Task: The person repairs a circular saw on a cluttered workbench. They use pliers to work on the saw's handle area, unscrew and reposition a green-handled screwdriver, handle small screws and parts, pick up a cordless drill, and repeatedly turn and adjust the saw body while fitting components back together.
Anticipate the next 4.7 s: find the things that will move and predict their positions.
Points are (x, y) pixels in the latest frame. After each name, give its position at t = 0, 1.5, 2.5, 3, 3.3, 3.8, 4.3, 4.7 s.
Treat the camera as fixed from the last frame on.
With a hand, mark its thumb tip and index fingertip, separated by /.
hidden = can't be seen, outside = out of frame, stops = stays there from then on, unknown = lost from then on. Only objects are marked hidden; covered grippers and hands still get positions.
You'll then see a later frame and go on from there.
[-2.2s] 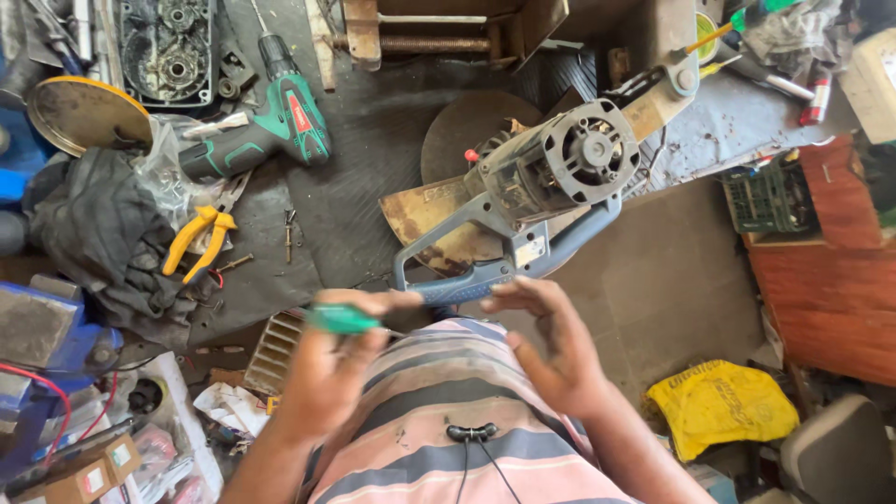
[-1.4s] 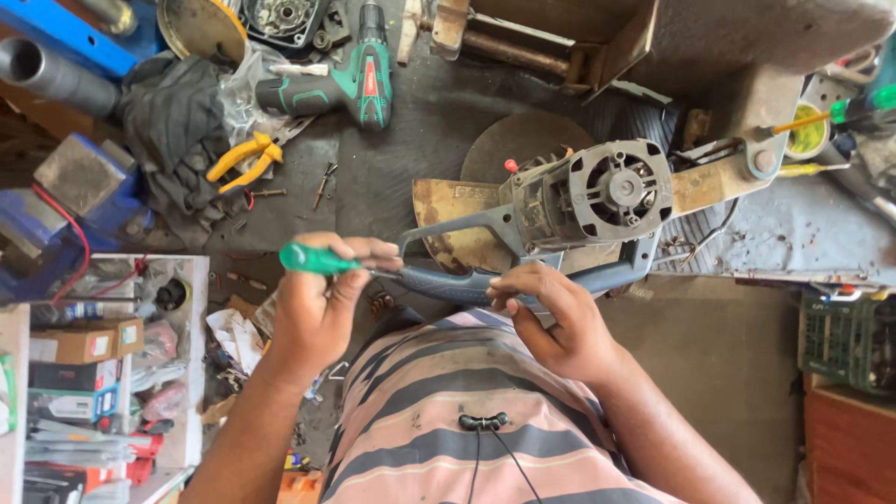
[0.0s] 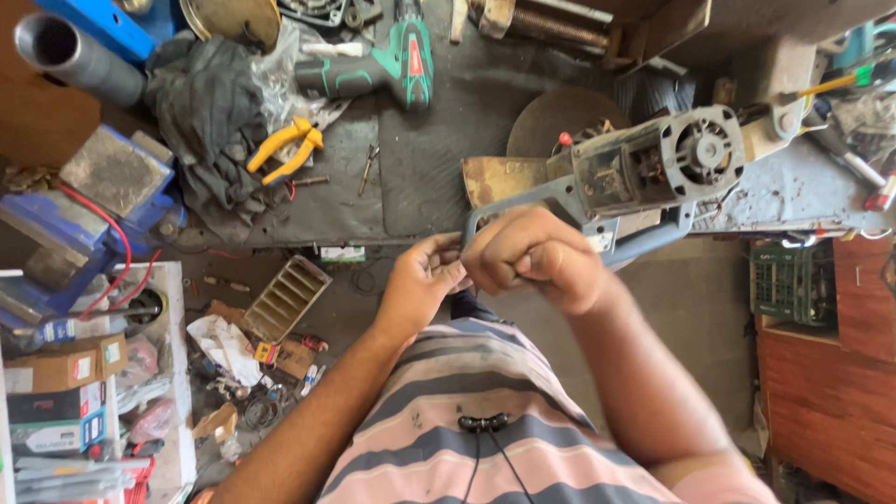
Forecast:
green-handled screwdriver: hidden hidden (514, 274) (483, 270) (473, 265) (498, 248) (589, 288) (514, 276)
left hand: (465, 260)/(468, 240) (465, 259)/(464, 229) (452, 264)/(456, 245) (456, 266)/(452, 244) (452, 263)/(457, 231) (472, 260)/(465, 237) (469, 255)/(463, 213) (469, 258)/(475, 218)
right hand: (514, 260)/(513, 277) (526, 266)/(509, 276) (508, 259)/(497, 254) (477, 286)/(461, 264) (464, 276)/(461, 245) (526, 246)/(496, 234) (539, 287)/(531, 262) (485, 273)/(499, 237)

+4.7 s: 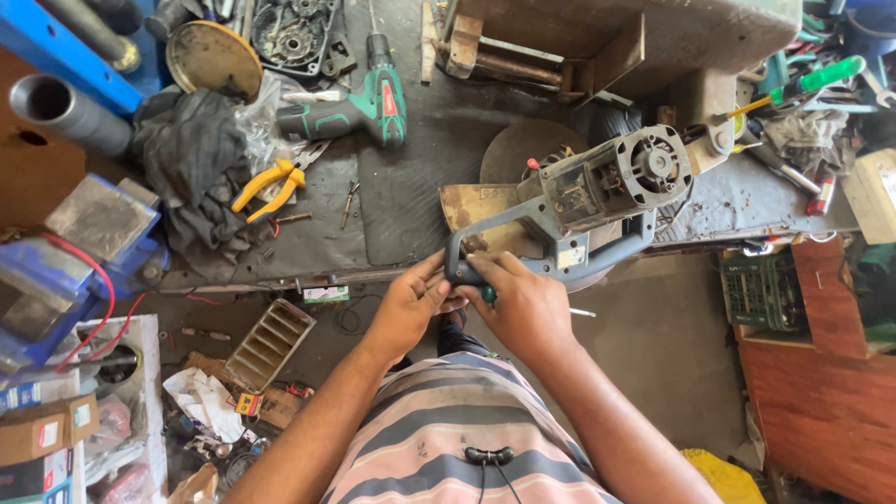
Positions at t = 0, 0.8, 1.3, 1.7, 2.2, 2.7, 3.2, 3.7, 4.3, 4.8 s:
green-handled screwdriver: (493, 295) (479, 301) (491, 298) (540, 320) (530, 356) (513, 360) (461, 391) outside hidden hidden
left hand: (449, 282)/(453, 245) (457, 298)/(442, 235) (447, 294)/(451, 267) (368, 213)/(371, 208) (337, 288)/(336, 282) (368, 350)/(367, 338) (465, 406)/(452, 389) (457, 488)/(446, 499) (447, 416)/(441, 420) (417, 407)/(409, 404)
right hand: (465, 295)/(476, 260) (469, 296)/(459, 271) (457, 289)/(464, 274) (514, 307)/(515, 297) (502, 361)/(499, 347) (505, 371)/(502, 357) (460, 407)/(444, 391) (434, 338)/(434, 335) (410, 314)/(422, 312) (443, 429)/(438, 428)

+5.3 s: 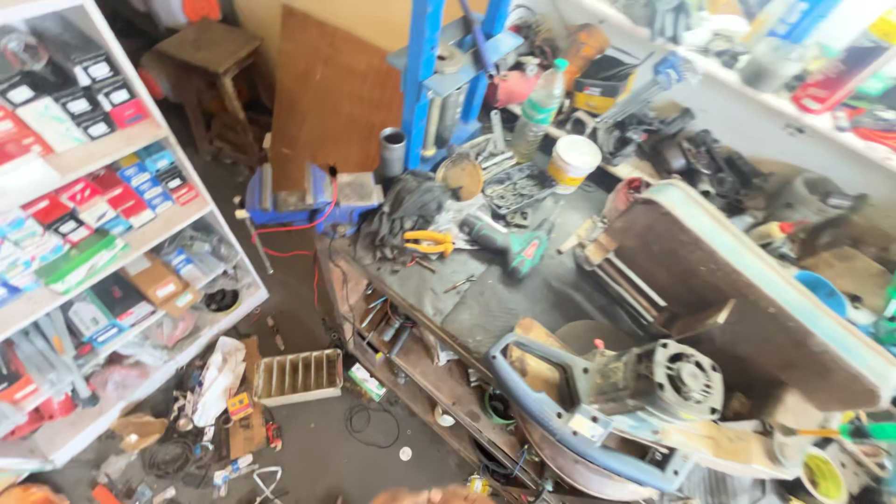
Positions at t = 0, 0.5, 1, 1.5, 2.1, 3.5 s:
green-handled screwdriver: hidden (457, 274) (537, 354) (557, 374) (553, 370) (584, 386)
circular chop saw with blue-grey handle: (651, 371) (651, 371) (660, 393) (647, 387) (633, 387) (649, 407)
left hand: (421, 486)/(429, 462) (455, 280)/(454, 263) (535, 354)/(547, 336) (547, 375)/(556, 359) (542, 372)/(545, 358) (561, 377)/(567, 368)

